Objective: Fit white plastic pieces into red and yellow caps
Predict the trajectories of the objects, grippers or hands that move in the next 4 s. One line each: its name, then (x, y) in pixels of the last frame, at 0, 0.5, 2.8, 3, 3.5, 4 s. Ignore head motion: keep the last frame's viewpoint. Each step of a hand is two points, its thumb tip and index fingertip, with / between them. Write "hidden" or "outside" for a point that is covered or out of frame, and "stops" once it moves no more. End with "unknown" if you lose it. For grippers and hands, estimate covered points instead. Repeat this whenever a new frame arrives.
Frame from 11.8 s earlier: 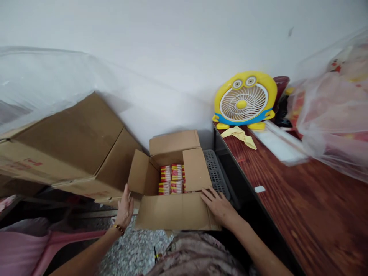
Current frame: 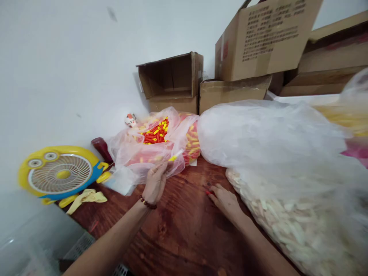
yellow cap with white plastic piece: (175, 156) (147, 196) hidden hidden hidden hidden
translucent white bag of clear parts: (262, 136) (262, 136) hidden (250, 146) (215, 150) (221, 152)
plastic bag of white pieces: (299, 215) (299, 215) (299, 215) (299, 215) (299, 215) outside
left hand: (168, 165)/(172, 164) (142, 199)/(145, 200) (243, 169)/(244, 158) (239, 161)/(238, 146) (169, 133)/(171, 126) (225, 185)/(235, 171)
right hand: (211, 192)/(210, 191) (161, 190)/(158, 181) unknown

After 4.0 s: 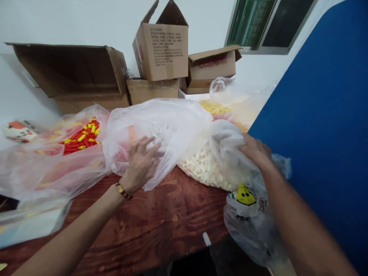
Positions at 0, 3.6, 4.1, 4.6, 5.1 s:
plastic bag of white pieces: (221, 159) (212, 182) (207, 188) (221, 195) (223, 194)
left hand: (157, 156)/(161, 145) (156, 218)/(153, 223) (134, 244)/(138, 246) (139, 237)/(140, 235) (160, 236)/(164, 214)
right hand: (240, 141)/(239, 136) (267, 192)/(258, 185) (208, 170)/(209, 171) (234, 215)/(236, 221) (187, 208)/(183, 203)

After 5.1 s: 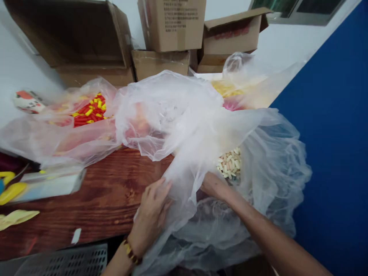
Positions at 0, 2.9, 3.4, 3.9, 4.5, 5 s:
plastic bag of red and yellow caps: (75, 124) (77, 128) (73, 136) (87, 138) (86, 140) (80, 138)
plastic bag of white pieces: (227, 172) (192, 145) stops
red cap: hidden hidden hidden (105, 162) (111, 168) (112, 167)
right hand: (191, 182)/(188, 177) (129, 179)/(129, 183) (89, 162)/(91, 163) (126, 124)/(126, 121) (117, 165)/(115, 162) unknown

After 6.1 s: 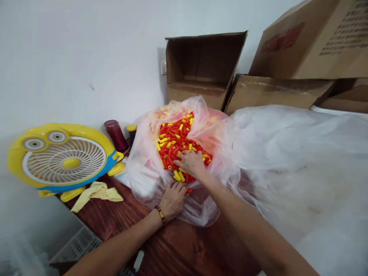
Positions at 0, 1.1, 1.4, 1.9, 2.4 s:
translucent white bag of clear parts: (296, 157) (296, 157) (301, 165) (283, 166) (284, 169)
red cap: (190, 191) (187, 189) (186, 188) (282, 221) (247, 213)
left hand: (188, 193)/(190, 189) (186, 191)/(189, 188) (184, 192)/(185, 188) (278, 225)/(284, 226) (246, 216)/(244, 218)
right hand: (176, 157)/(179, 154) (182, 168)/(178, 161) (270, 179)/(265, 179) (300, 136)/(300, 142) (271, 158)/(272, 157)

